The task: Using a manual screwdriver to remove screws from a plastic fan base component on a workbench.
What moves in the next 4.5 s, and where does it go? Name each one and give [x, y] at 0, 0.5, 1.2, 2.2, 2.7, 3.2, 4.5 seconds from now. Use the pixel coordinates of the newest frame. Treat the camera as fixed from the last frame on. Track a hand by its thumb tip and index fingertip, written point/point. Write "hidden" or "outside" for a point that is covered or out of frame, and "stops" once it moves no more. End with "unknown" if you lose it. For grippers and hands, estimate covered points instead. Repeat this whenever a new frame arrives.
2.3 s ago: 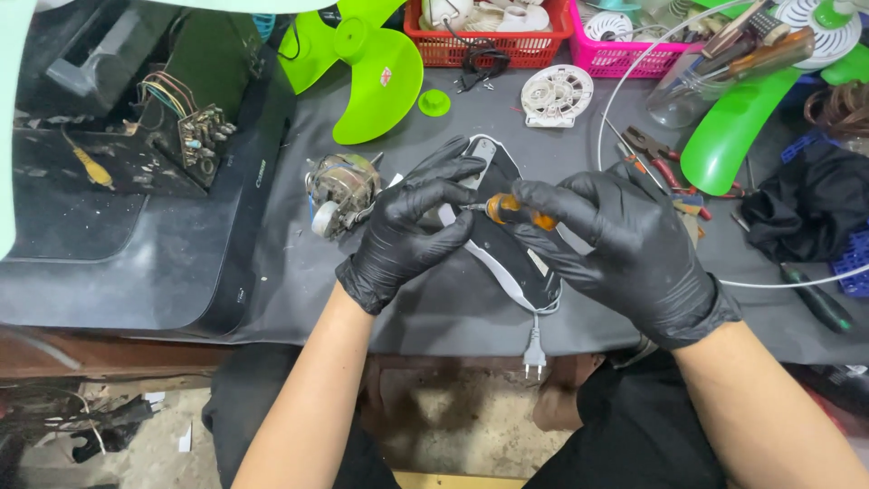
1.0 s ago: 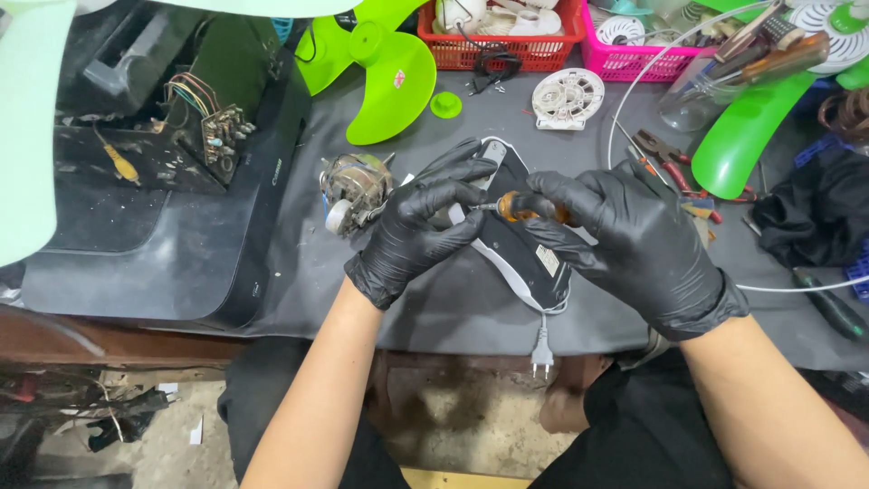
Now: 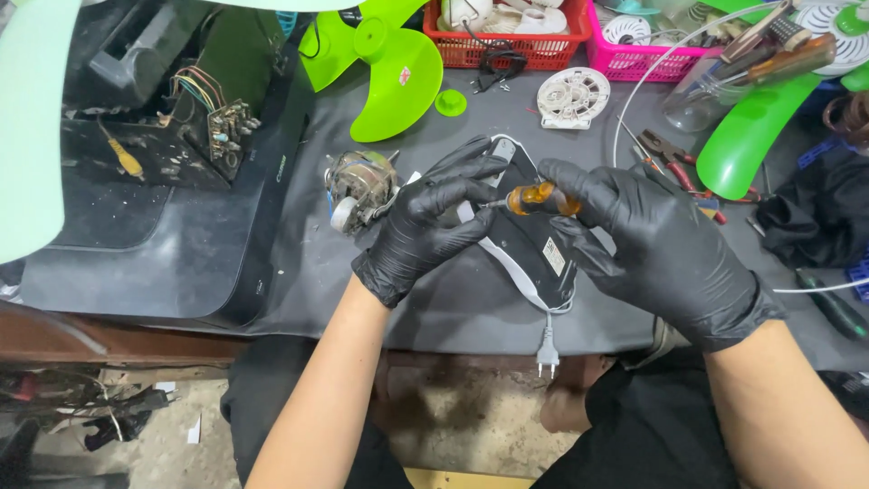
right hand: [564, 238]/[548, 166] [557, 223]/[551, 162] [566, 234]/[535, 164] [556, 242]/[536, 186] [554, 215]/[560, 188] [557, 224]/[565, 176] [555, 189]/[561, 168]

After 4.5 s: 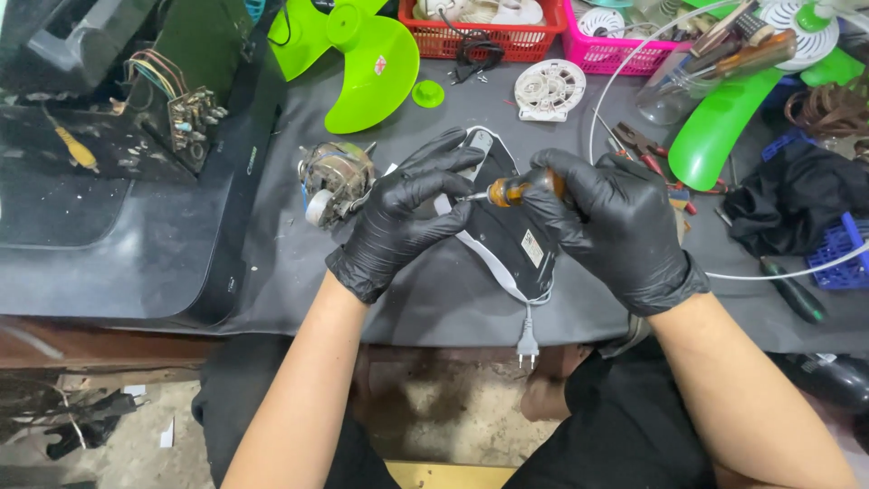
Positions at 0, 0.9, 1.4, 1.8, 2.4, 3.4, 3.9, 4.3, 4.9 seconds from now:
right hand: [534, 179]/[540, 157] [534, 212]/[528, 151] [531, 217]/[534, 142] [528, 184]/[536, 169] [518, 211]/[536, 161] [540, 214]/[532, 153] [540, 208]/[542, 135] [511, 209]/[538, 176] [536, 220]/[528, 171]

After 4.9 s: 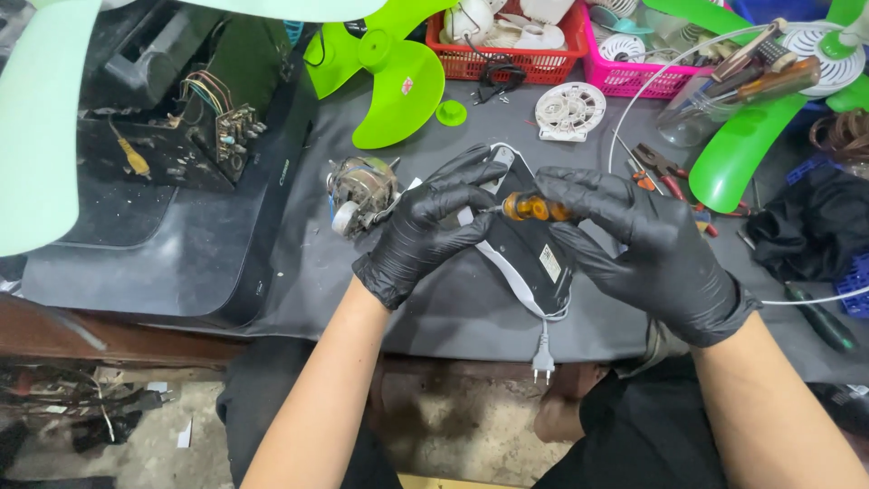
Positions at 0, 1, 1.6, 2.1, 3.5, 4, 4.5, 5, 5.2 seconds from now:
right hand: [551, 235]/[544, 189] [551, 198]/[547, 180] [535, 210]/[552, 163] [539, 210]/[560, 183] [540, 207]/[554, 174] [557, 220]/[551, 179] [551, 233]/[551, 189] [539, 217]/[557, 184] [530, 213]/[550, 181]

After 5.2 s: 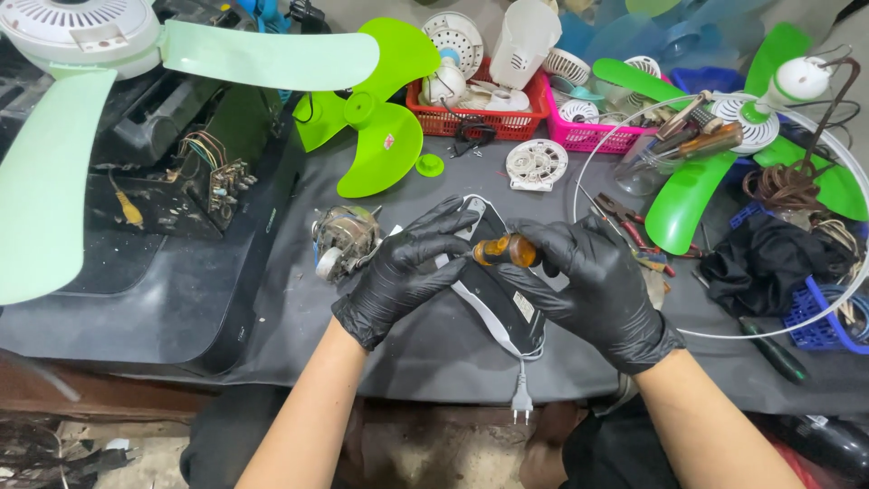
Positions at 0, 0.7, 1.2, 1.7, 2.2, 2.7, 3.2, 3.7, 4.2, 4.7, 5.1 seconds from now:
right hand: [498, 257]/[514, 229] [506, 258]/[518, 235] [507, 268]/[512, 235] [505, 274]/[506, 241] [507, 250]/[520, 236] [514, 268]/[512, 229] [503, 264]/[511, 228] [502, 252]/[518, 233] [514, 266]/[517, 229] [503, 270]/[502, 238] [508, 249]/[519, 229]

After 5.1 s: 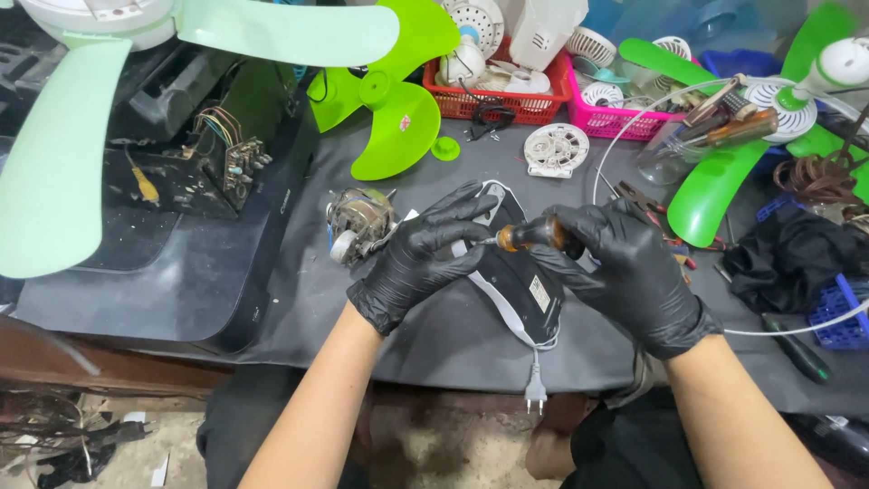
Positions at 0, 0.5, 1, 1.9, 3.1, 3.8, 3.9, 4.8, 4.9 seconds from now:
amber-handled screwdriver: [524, 235] [517, 242] [517, 247] [520, 244] [516, 246] [511, 248] [513, 247] [522, 245] [523, 243]
right hand: [530, 238]/[542, 218] [537, 256]/[528, 232] [522, 253]/[533, 227] [530, 251]/[538, 216] [526, 257]/[522, 228] [518, 255]/[521, 221] [531, 261]/[520, 225] [534, 261]/[529, 222] [530, 259]/[529, 218]

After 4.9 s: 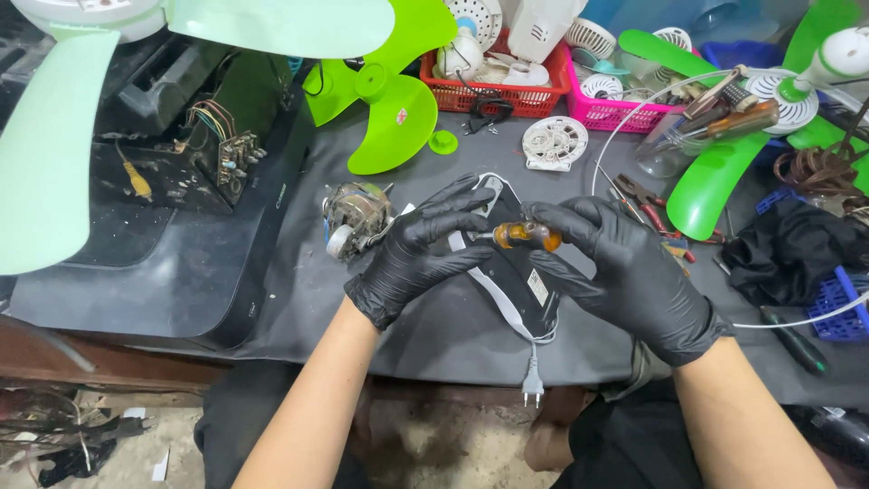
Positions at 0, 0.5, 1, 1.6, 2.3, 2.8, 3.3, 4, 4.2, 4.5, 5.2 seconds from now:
amber-handled screwdriver: [520, 236] [515, 240] [523, 237] [506, 245] [506, 251] [504, 257] [499, 253] [501, 255] [521, 257] [608, 174] [533, 212]
left hand: [494, 251]/[493, 226] [495, 252]/[493, 225] [495, 246]/[493, 203] [487, 268]/[468, 188] [487, 262]/[473, 186] [486, 266]/[475, 190] [487, 262]/[472, 188] [483, 266]/[475, 193] [488, 262]/[474, 197] [483, 259]/[475, 208] [477, 277]/[474, 199]
right hand: [528, 252]/[527, 211] [522, 247]/[527, 225] [523, 244]/[528, 213] [504, 253]/[506, 231] [492, 258]/[501, 240] [497, 266]/[499, 257] [492, 261]/[496, 249] [490, 259]/[499, 238] [501, 254]/[506, 235] [598, 177]/[604, 169] [502, 202]/[508, 186]

